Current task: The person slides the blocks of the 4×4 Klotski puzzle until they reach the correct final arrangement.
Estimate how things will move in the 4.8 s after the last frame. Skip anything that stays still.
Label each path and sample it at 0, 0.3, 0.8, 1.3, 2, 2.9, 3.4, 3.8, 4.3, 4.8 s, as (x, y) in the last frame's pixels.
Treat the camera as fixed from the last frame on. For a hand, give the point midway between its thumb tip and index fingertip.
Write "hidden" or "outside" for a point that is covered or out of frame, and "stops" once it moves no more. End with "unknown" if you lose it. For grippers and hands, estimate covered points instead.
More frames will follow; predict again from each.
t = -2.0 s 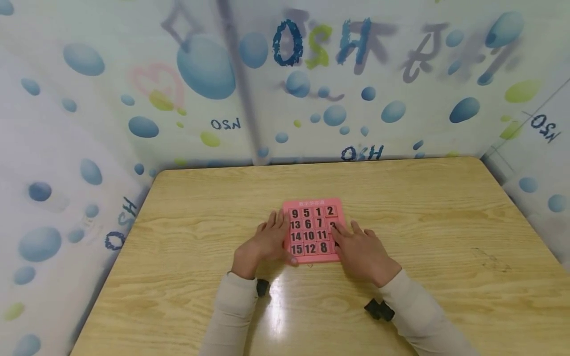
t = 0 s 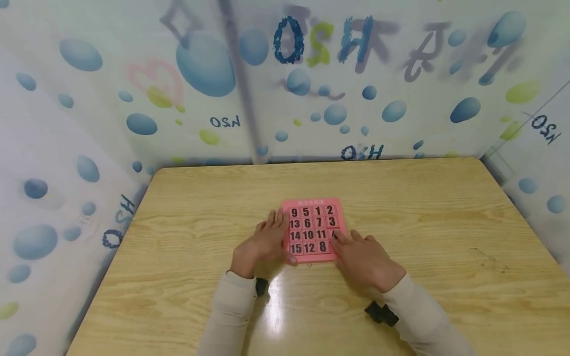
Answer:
pink number 8 tile: (322, 247) (322, 247) (323, 246) (334, 245) hidden (336, 245) stops
pink number 12 tile: (309, 248) (309, 248) (309, 248) (309, 248) (310, 248) (317, 247) (323, 247) stops
pink number 15 tile: (296, 248) (296, 248) (296, 248) (296, 248) (296, 248) (296, 248) (296, 248) (296, 248) (301, 249) (309, 248)
right hand: (329, 250) (328, 249) (318, 263) (327, 261) (310, 260) (314, 263) (318, 262) (297, 265) (299, 266) (307, 265)

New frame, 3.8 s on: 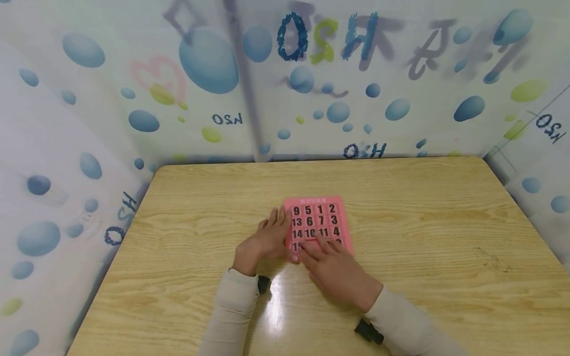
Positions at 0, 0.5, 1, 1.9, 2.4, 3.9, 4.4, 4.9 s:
pink number 15 tile: (298, 246) (303, 247) (311, 247) hidden hidden hidden hidden hidden
pink number 14 tile: (297, 234) (297, 234) (297, 234) (296, 235) (298, 240) (298, 247) stops
right hand: (299, 263) (301, 264) (309, 263) (294, 249) (295, 253) (291, 242) stops

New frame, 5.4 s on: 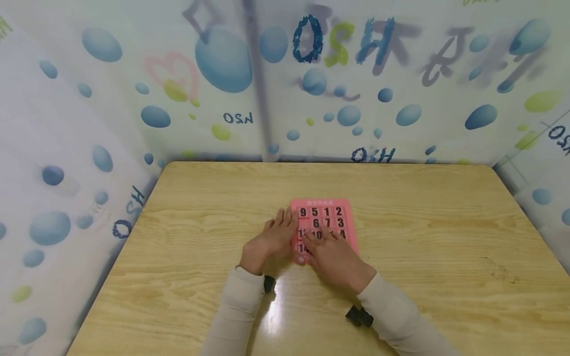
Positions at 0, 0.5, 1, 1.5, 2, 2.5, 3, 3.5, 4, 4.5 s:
right hand: (299, 248) (299, 250) (303, 238) (297, 226) (295, 225) (296, 224) (296, 226) (296, 233) (297, 235) (302, 226)

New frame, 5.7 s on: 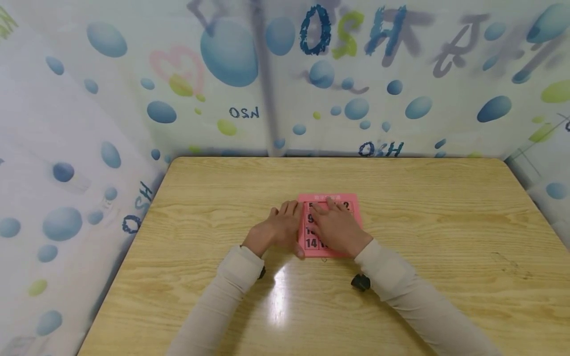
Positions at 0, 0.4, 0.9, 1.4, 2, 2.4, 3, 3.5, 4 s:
pink number 1 tile: hidden hidden (335, 205) (328, 206) (322, 207) stops
right hand: (304, 217) (309, 216) (327, 217) (323, 218) (316, 217) (322, 216) (341, 217) (338, 218) (332, 217)

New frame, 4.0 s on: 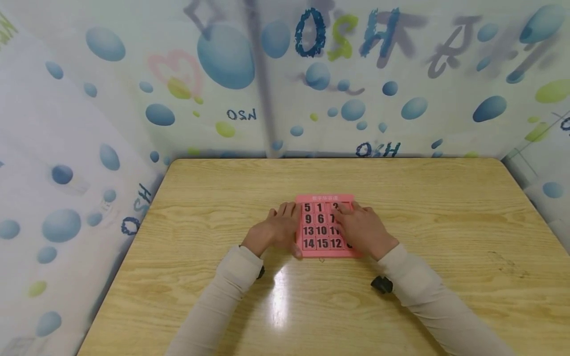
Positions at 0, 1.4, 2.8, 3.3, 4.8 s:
right hand: (329, 218) (340, 229) (339, 221) (342, 241) (341, 231)

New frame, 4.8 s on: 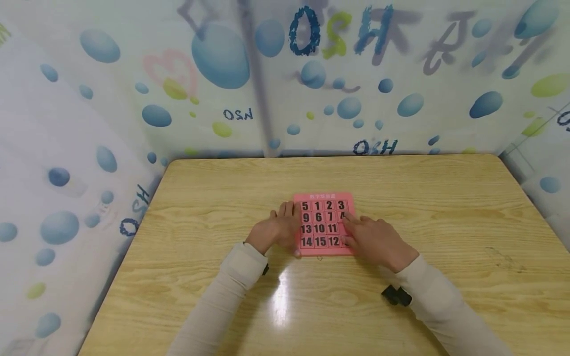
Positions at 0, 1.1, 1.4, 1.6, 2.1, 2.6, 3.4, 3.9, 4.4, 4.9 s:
pink number 12 tile: (333, 241) (333, 241) (333, 241) (333, 241) (333, 241) (333, 241) (338, 241) (343, 241) (345, 241) hidden
right hand: (338, 230) (341, 254) (341, 250) (340, 247) (339, 241) (331, 253) (336, 255) (341, 255) (341, 251) (316, 254)

